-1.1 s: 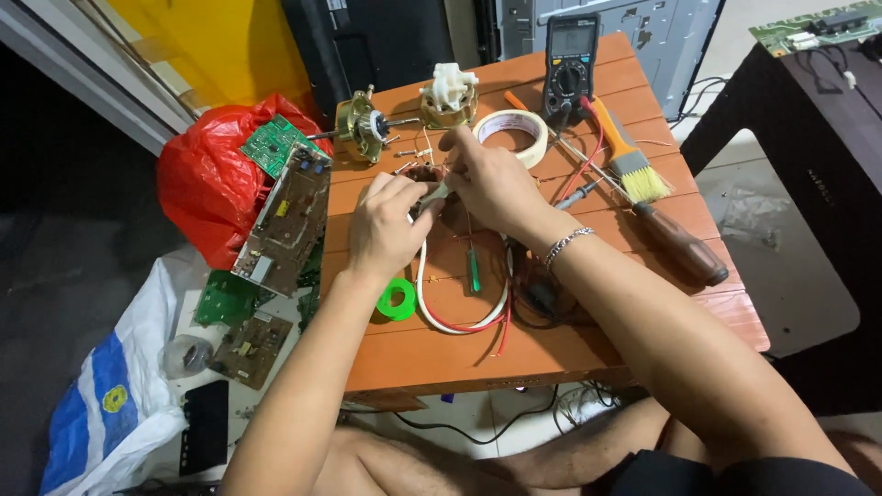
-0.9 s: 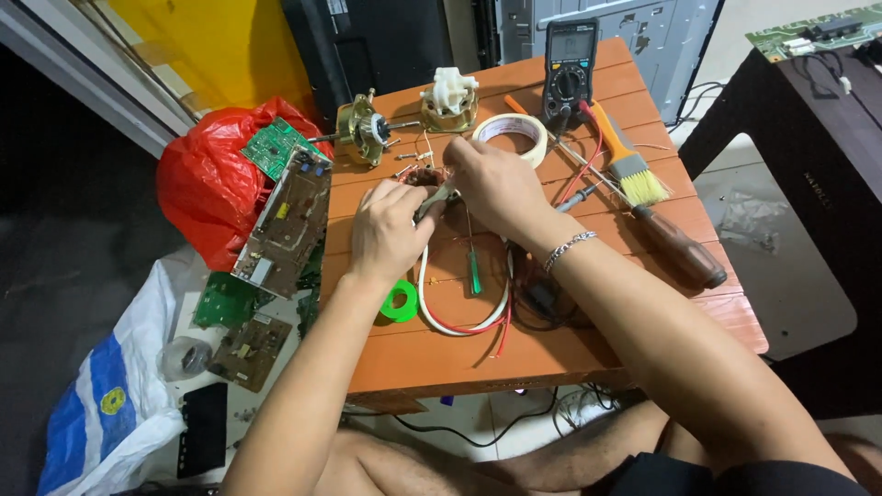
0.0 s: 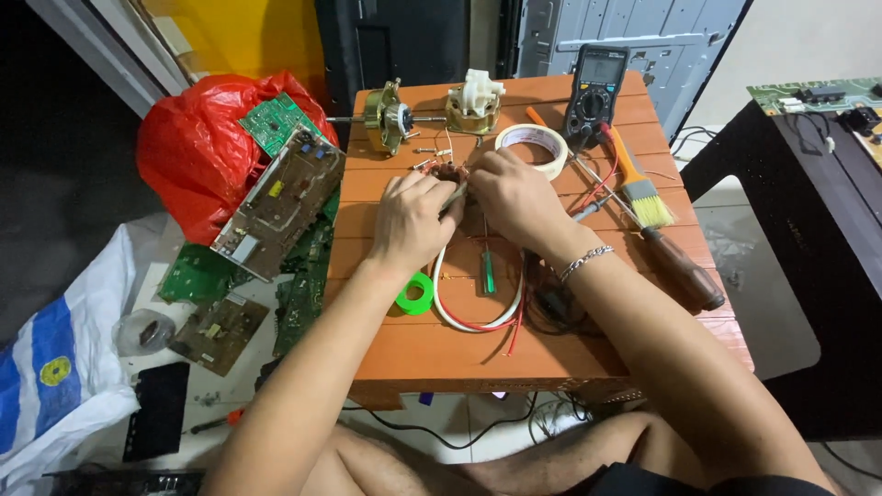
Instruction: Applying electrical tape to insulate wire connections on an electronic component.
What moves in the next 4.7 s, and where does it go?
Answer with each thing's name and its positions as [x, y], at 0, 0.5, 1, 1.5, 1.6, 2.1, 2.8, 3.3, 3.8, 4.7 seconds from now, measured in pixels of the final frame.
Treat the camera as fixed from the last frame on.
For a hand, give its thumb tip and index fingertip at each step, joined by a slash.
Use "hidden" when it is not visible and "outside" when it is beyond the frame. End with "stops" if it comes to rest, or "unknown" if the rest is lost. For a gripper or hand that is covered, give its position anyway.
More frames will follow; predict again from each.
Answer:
left hand: [463, 197]/[457, 191] [462, 198]/[458, 188] [470, 196]/[456, 190] [464, 202]/[447, 202] [454, 204]/[450, 197] [448, 208]/[446, 195] [434, 211]/[441, 196] [421, 208]/[438, 191] [425, 207]/[437, 195] [449, 202]/[448, 192]
right hand: [473, 187]/[478, 188] [473, 188]/[477, 180] [473, 189]/[477, 186] [463, 193]/[456, 177] [464, 201]/[468, 192] [459, 198]/[464, 194] [460, 202]/[462, 198] [457, 207]/[457, 197] [457, 198]/[467, 195] [547, 167]/[543, 158]

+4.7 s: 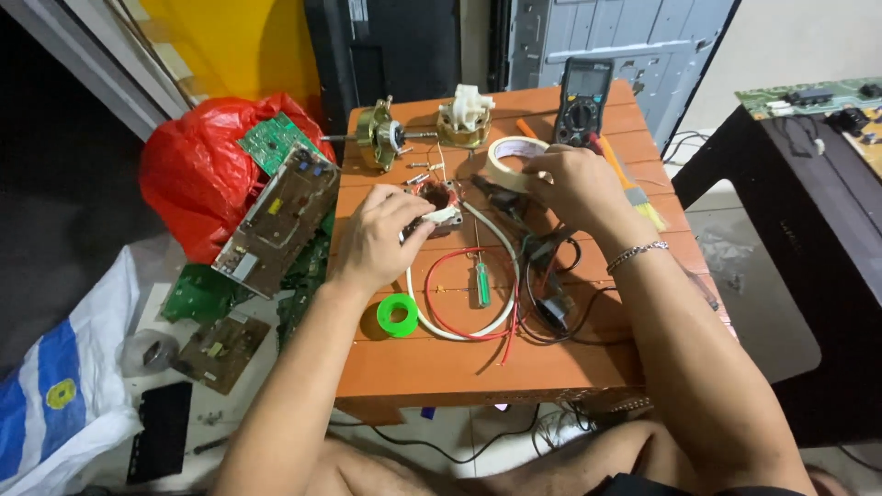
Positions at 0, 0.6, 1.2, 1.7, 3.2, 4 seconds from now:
roll of cream masking tape: [521, 163] [475, 134] [454, 153] [443, 154] [420, 159] [427, 159]
left hand: [435, 221]/[433, 211] [490, 183]/[478, 171] [487, 196]/[476, 176] [476, 194]/[471, 165] [452, 184]/[443, 181] [461, 185]/[449, 180]
right hand: [532, 183]/[527, 174] [505, 162]/[515, 105] [502, 148]/[503, 146] [476, 183]/[509, 159] [462, 200]/[479, 151] [461, 188]/[473, 169]

